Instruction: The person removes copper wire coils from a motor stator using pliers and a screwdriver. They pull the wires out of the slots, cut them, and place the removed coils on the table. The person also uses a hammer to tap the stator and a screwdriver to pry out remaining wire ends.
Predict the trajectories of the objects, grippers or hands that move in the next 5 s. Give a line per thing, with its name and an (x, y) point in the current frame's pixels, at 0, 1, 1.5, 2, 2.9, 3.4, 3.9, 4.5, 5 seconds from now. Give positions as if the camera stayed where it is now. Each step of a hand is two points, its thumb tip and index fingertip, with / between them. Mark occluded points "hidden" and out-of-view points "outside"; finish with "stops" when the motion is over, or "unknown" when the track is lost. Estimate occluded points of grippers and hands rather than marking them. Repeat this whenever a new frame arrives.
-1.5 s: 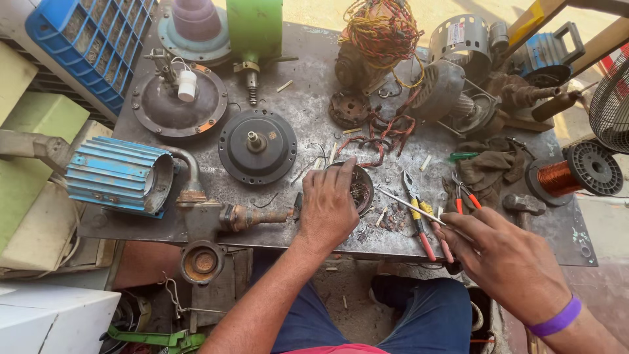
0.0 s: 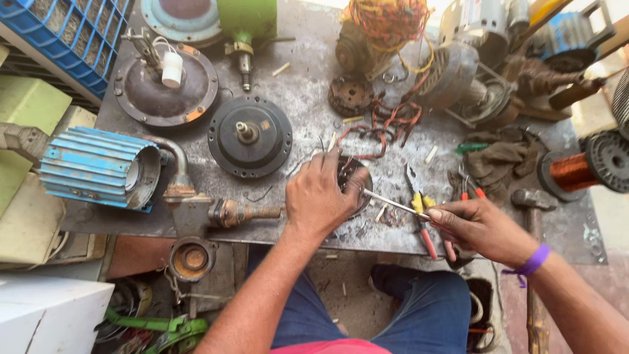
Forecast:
round motor stator with copper windings: (346, 184) (352, 196) (348, 191) (340, 191) (348, 192) stops
screwdriver with pinkish-red handle: (418, 212) (396, 198) stops
orange-handled wire cutters: (469, 189) (469, 189) (468, 193) (469, 215) (412, 194) (408, 182) (396, 177) (394, 180) (400, 181)
left hand: (364, 173)/(333, 151) (348, 201)/(350, 164) (360, 208)/(356, 181) (352, 200)/(343, 185) (353, 199)/(351, 192) (358, 199)/(359, 188) stops
right hand: (433, 217)/(425, 228) (452, 232)/(467, 208) (465, 227)/(492, 195) (480, 248)/(488, 197) (427, 230)/(409, 170) (444, 204)/(401, 161) (437, 195)/(391, 151) (427, 192)/(394, 154) (436, 188)/(396, 156)

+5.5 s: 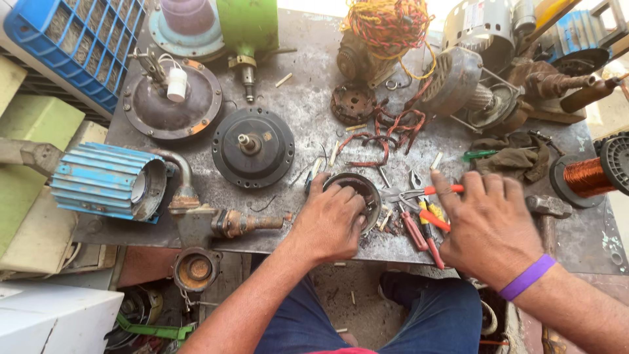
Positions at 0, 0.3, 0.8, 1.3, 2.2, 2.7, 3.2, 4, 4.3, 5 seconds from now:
round motor stator with copper windings: (352, 202) (352, 199) (351, 196) (349, 197) (350, 196) (345, 203) (351, 200) (368, 200) (369, 202) (374, 208)
orange-handled wire cutters: (423, 203) (423, 226) (397, 228) (397, 227) (400, 234) (404, 243) (417, 255) (415, 243) (428, 233) (427, 227)
left hand: (358, 221)/(357, 209) (357, 210)/(359, 203) (357, 210)/(359, 203) (355, 210)/(357, 205) (353, 195)/(352, 201) (353, 207)/(348, 195) (361, 209)/(346, 200) (383, 214)/(376, 198) (385, 203)/(371, 197) (387, 210)/(375, 190)
right hand: (451, 228)/(438, 167) (454, 255)/(437, 192) (417, 256)/(417, 202) (417, 257)/(412, 205) (422, 266)/(414, 211) (427, 275)/(420, 214) (441, 291)/(432, 221) (445, 278)/(427, 218) (454, 273)/(443, 206) (457, 263)/(439, 200)

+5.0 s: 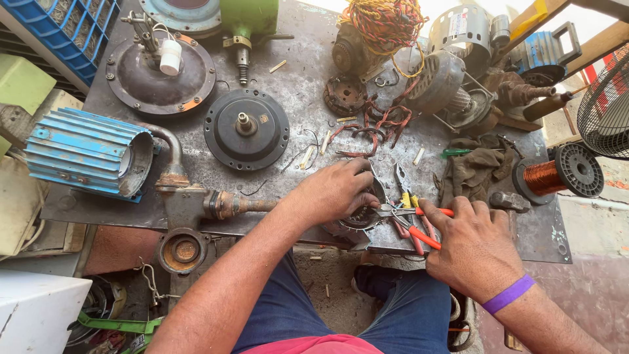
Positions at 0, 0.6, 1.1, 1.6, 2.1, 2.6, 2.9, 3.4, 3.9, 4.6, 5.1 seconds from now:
round motor stator with copper windings: (360, 205) (358, 208) (359, 205) (358, 206) (358, 206) (358, 205) (358, 208) (362, 214) stops
orange-handled wire cutters: (413, 220) (404, 201) (390, 185) (384, 190) (386, 199) (380, 200) (383, 204) (464, 206) (507, 205) (510, 204) (491, 208)
left hand: (376, 204)/(365, 186) (370, 202)/(365, 192) (373, 197)/(367, 190) (374, 189)/(366, 185) (374, 189)/(367, 184) (374, 190)/(365, 187) (374, 188)/(365, 185) (367, 184)/(357, 179) (368, 110)/(360, 139) (380, 141)/(372, 144) (413, 140)/(402, 127)
right hand: (439, 253)/(423, 196) (436, 234)/(410, 182) (436, 231)/(402, 180) (422, 228)/(406, 187) (428, 226)/(412, 198) (415, 229)/(410, 200) (418, 228)/(412, 209) (453, 228)/(457, 190) (442, 219)/(465, 198) stops

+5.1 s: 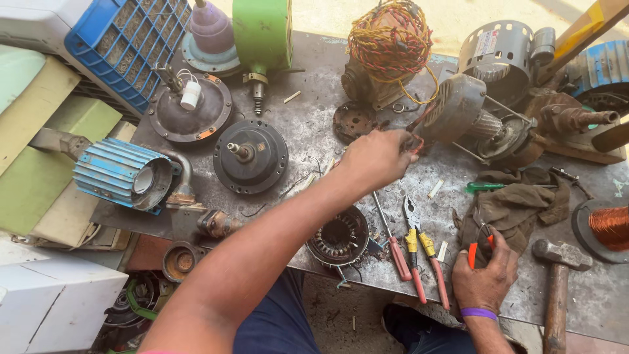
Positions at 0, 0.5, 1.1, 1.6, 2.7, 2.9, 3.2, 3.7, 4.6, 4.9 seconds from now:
round motor stator with copper windings: (338, 236) (335, 232) (337, 230) (326, 228) (325, 220) (324, 219) (326, 216) stops
orange-handled wire cutters: (480, 242) (441, 229) (459, 228) (476, 239) (355, 229) (355, 229) (355, 229) (355, 229) (355, 229) hidden
pliers with yellow and pink handles: (419, 242) (419, 242) (419, 242) (419, 242) (424, 238) (421, 240) (368, 222) (365, 215) (363, 221) (355, 231)
left hand: (413, 159)/(407, 144) (323, 221)/(314, 206) (326, 210)/(327, 208) (337, 210)/(342, 206) (327, 273)/(326, 210) (327, 272)/(316, 192) (328, 269)/(317, 188) (331, 268)/(323, 188) (331, 273)/(322, 190) (334, 272)/(322, 187)
right hand: (465, 255)/(493, 230) (458, 252)/(483, 227) (459, 250)/(483, 225) (460, 250)/(486, 224) (432, 273)/(434, 269) (451, 282)/(442, 261) (417, 244)/(387, 198) (402, 221)/(402, 210) (404, 236)/(378, 199) (383, 248)/(392, 221)

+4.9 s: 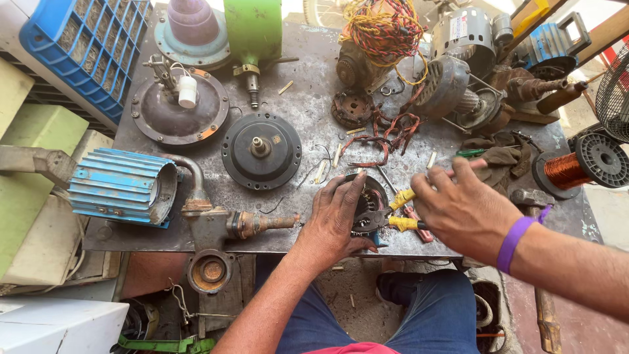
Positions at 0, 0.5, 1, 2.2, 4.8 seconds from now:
round motor stator with copper windings: (362, 205) (363, 206) (363, 207) (366, 210) (379, 208)
pliers with yellow and pink handles: (403, 210) (415, 210) (410, 178) (403, 180) (449, 205)
left hand: (373, 254)/(360, 174) (372, 251)/(357, 174) (375, 254)/(356, 172) (376, 255)/(358, 173) (386, 208)/(384, 184)
right hand: (426, 222)/(427, 196) (448, 216)/(433, 182) (447, 188)/(442, 153) (436, 199)/(442, 179) (441, 219)/(454, 207)

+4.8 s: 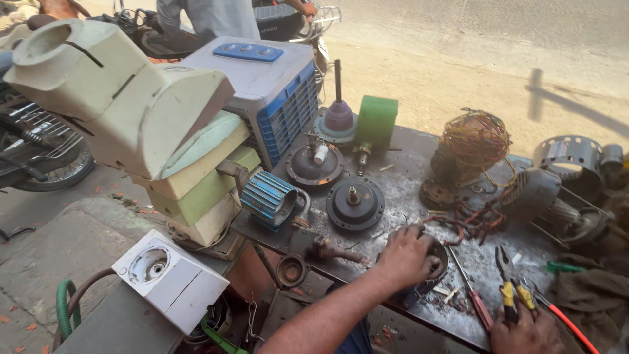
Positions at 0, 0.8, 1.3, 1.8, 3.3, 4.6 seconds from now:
round motor stator with copper windings: (425, 261) (401, 251) (405, 236) (409, 243) stops
screwdriver with pinkish-red handle: (470, 290) (470, 290) (445, 263) (476, 286) (465, 278) (440, 291)
orange-handled wire cutters: (552, 309) (510, 284) (515, 282) stops
pliers with yellow and pink handles: (515, 293) (477, 265) stops
left hand: (431, 262)/(432, 240) (392, 253)/(425, 226) (399, 253)/(412, 234) (396, 242)/(421, 216) (393, 238)/(417, 214) (391, 236)/(418, 214)
right hand: (508, 310)/(528, 302) (513, 297)/(514, 287) (443, 293)/(454, 271) (477, 298)/(483, 293) (465, 287)/(473, 281) (435, 300)/(442, 291)

